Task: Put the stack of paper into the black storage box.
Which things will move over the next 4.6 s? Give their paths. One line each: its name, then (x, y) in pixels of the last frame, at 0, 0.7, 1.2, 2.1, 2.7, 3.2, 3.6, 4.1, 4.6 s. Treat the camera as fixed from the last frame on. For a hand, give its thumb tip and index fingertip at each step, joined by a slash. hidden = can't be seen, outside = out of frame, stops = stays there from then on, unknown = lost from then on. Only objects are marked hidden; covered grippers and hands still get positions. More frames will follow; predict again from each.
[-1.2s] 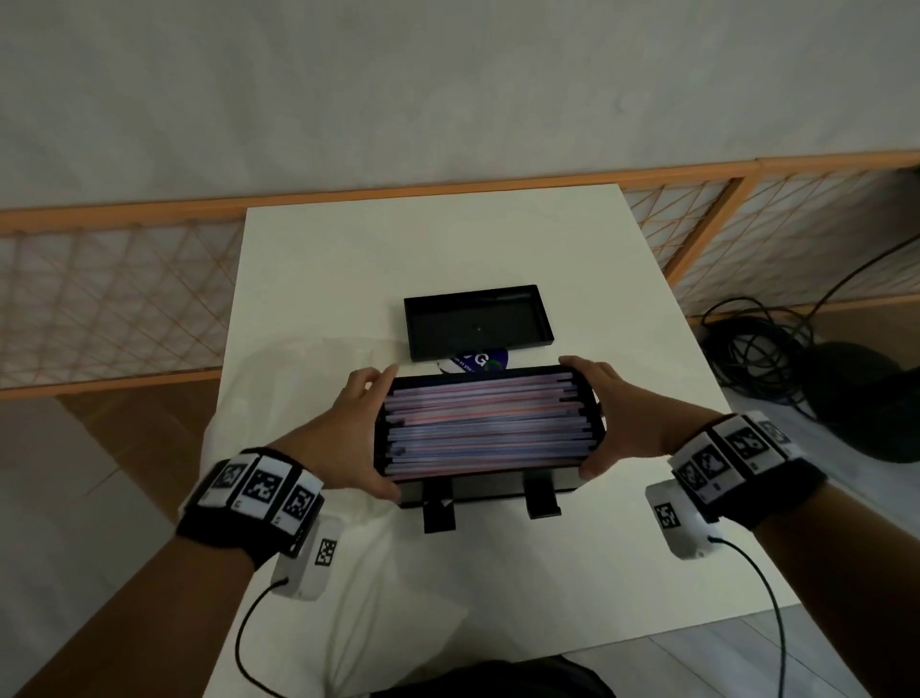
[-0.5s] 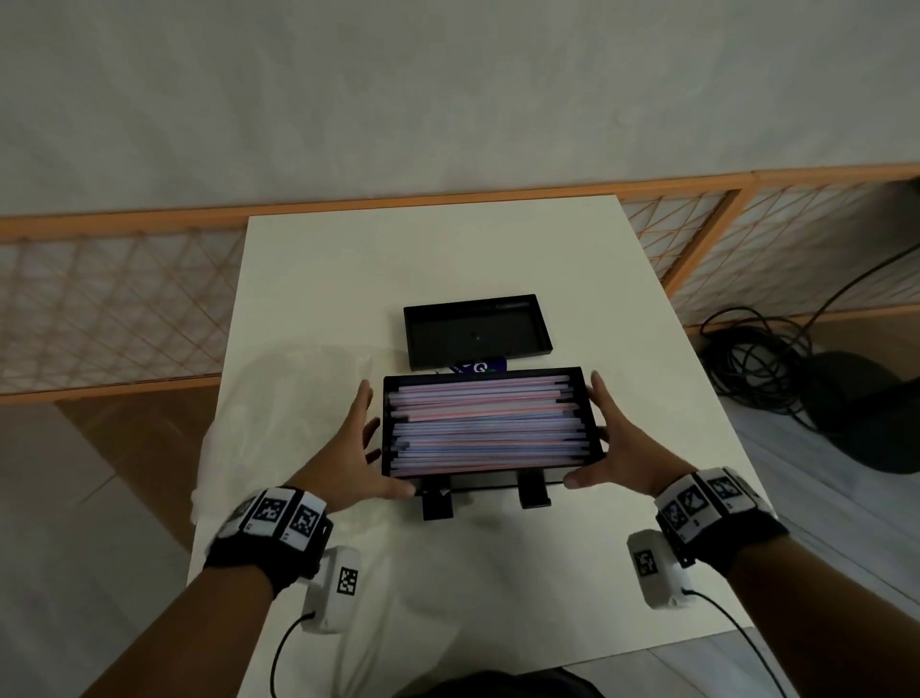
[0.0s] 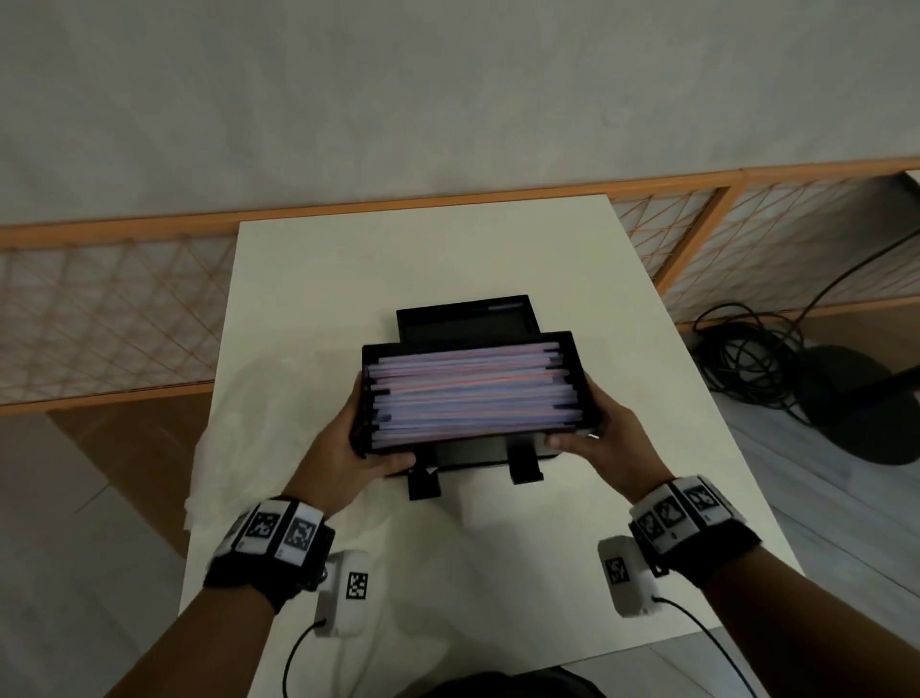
stack of pink and blue paper: (471, 393) (467, 404) stops
left hand: (410, 465)/(380, 375) (407, 468)/(372, 381) (427, 485)/(377, 390) (444, 421)/(454, 384) (431, 438)/(435, 403) (439, 445)/(443, 412) (436, 428)/(441, 391) (438, 428)/(440, 389) (432, 446)/(443, 423)
right hand: (551, 449)/(569, 370) (546, 447)/(561, 376) (561, 417)/(587, 355) (524, 382)/(537, 396) (530, 419)/(516, 420) (531, 409)/(512, 399) (524, 403)/(516, 381) (530, 389)/(515, 365) (535, 427)/(516, 427)

